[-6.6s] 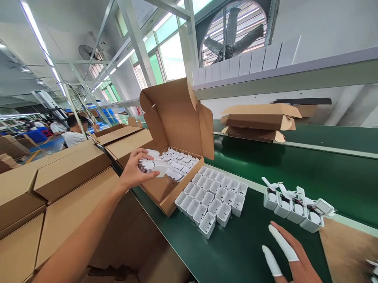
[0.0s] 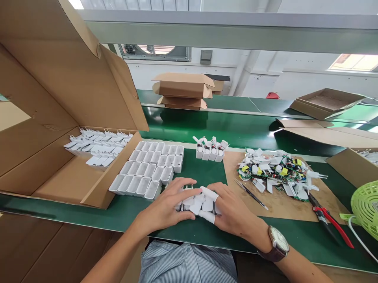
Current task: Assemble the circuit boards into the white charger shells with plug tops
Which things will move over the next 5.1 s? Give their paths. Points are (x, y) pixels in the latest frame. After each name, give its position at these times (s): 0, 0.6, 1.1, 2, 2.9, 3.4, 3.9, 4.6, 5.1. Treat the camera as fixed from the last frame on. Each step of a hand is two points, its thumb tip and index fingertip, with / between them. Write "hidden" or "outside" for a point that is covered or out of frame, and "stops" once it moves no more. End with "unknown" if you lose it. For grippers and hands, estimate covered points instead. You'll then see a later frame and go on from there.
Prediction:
row of five white chargers with plug tops: (197, 203) (202, 203) (200, 203) (200, 205) (205, 127) (194, 118) (189, 122) (151, 112) (151, 112)
left hand: (192, 214)/(201, 190) (196, 202)/(195, 181) (192, 201)/(192, 186) (193, 206)/(188, 175) (186, 137)/(181, 124) (187, 119)/(185, 119) (179, 117)/(176, 117) (173, 121)/(171, 109) (168, 178)/(172, 166)
right hand: (203, 211)/(201, 193) (218, 214)/(218, 181) (212, 213)/(209, 188) (209, 208)/(215, 179) (220, 144)/(219, 131) (199, 122)/(201, 121) (200, 120)/(201, 119) (228, 124)/(225, 117) (250, 160)/(242, 150)

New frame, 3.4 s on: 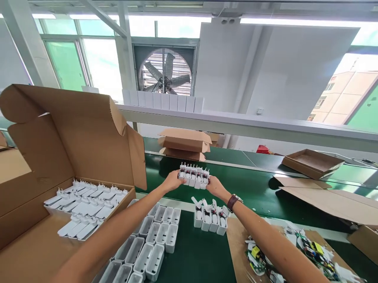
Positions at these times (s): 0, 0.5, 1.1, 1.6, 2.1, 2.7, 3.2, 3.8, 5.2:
row of five white chargers with plug tops: (194, 177) (188, 180) (157, 198) stops
white charger shell: (171, 237) (171, 237) (171, 237) (171, 237) (185, 262) outside outside outside (193, 267)
circuit board with white plug top: hidden hidden hidden hidden hidden hidden (294, 251) (235, 248) (211, 267)
left hand: (187, 176)/(185, 175) (180, 172)/(176, 170) (176, 202)/(175, 183) (158, 273)/(165, 249) (167, 249)/(172, 250) outside outside outside/(202, 270) (194, 280)/(192, 243)
right hand: (199, 180)/(201, 178) (199, 177)/(201, 175) (229, 193)/(225, 183) (261, 252)/(249, 231) (296, 273)/(272, 242) (269, 246)/(255, 244) (305, 260)/(295, 260) (244, 244)/(239, 248) (221, 276)/(217, 249)

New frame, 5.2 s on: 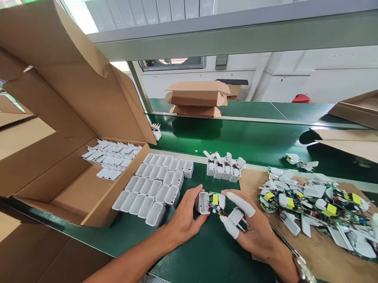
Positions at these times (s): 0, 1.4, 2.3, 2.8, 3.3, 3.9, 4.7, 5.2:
white charger shell: (203, 203) (204, 204) (209, 206) (210, 205) (209, 206) (212, 206) (213, 211) (213, 211)
circuit board with white plug top: (220, 204) (215, 205) (206, 205) (206, 202) (206, 202) (218, 194) (211, 201) (211, 201)
left hand: (205, 211)/(202, 186) (204, 210)/(205, 188) (208, 214)/(195, 179) (202, 205)/(199, 186) (201, 205)/(200, 189) (213, 218)/(201, 188) (213, 220)/(205, 193) (212, 220)/(206, 195)
right hand: (229, 211)/(226, 193) (222, 214)/(214, 195) (221, 213)/(209, 206) (218, 214)/(208, 204) (214, 213)/(207, 203) (217, 208)/(210, 198) (217, 207)/(207, 204) (217, 206)/(207, 202)

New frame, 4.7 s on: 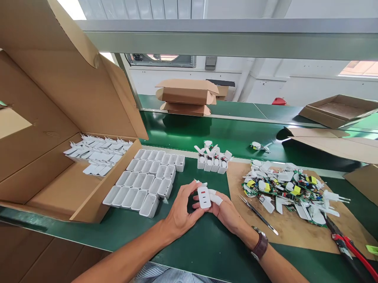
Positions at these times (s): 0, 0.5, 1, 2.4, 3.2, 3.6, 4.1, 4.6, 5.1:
white charger shell: (204, 197) (204, 197) (201, 195) (191, 193) (195, 194) (200, 195) (202, 199) (204, 192) (203, 196)
circuit board with white plug top: (203, 189) (202, 189) (201, 188) (186, 188) (191, 188) (196, 189) (200, 195) (200, 190) (204, 185)
circuit board with white plug top: (259, 147) (259, 147) (259, 147) (233, 140) (278, 175) hidden hidden hidden hidden
left hand: (204, 206)/(197, 182) (203, 205)/(198, 183) (202, 204)/(195, 181) (231, 141)/(231, 137) (276, 183)/(285, 173) (275, 184)/(285, 160) (208, 203)/(197, 175) (206, 204)/(193, 177) (205, 204)/(198, 181)
right hand: (207, 193)/(198, 192) (207, 192)/(198, 191) (208, 191)/(198, 190) (191, 197)/(191, 190) (195, 202)/(199, 198) (206, 205)/(200, 198) (210, 203)/(200, 200) (209, 198)/(201, 191) (208, 190)/(200, 190)

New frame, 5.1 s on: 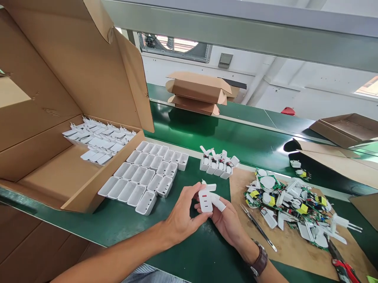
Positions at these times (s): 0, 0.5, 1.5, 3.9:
white charger shell: (205, 201) (207, 201) (237, 176) hidden
circuit board with white plug top: (208, 190) (208, 192) (238, 169) hidden
circuit board with white plug top: (299, 169) (299, 169) (299, 169) (215, 167)
left hand: (206, 210)/(202, 185) (206, 209)/(202, 185) (214, 211)/(213, 185) (181, 149)/(181, 138)
right hand: (211, 196)/(202, 195) (211, 197)/(201, 198) (242, 182)/(235, 184) (215, 183)/(218, 184)

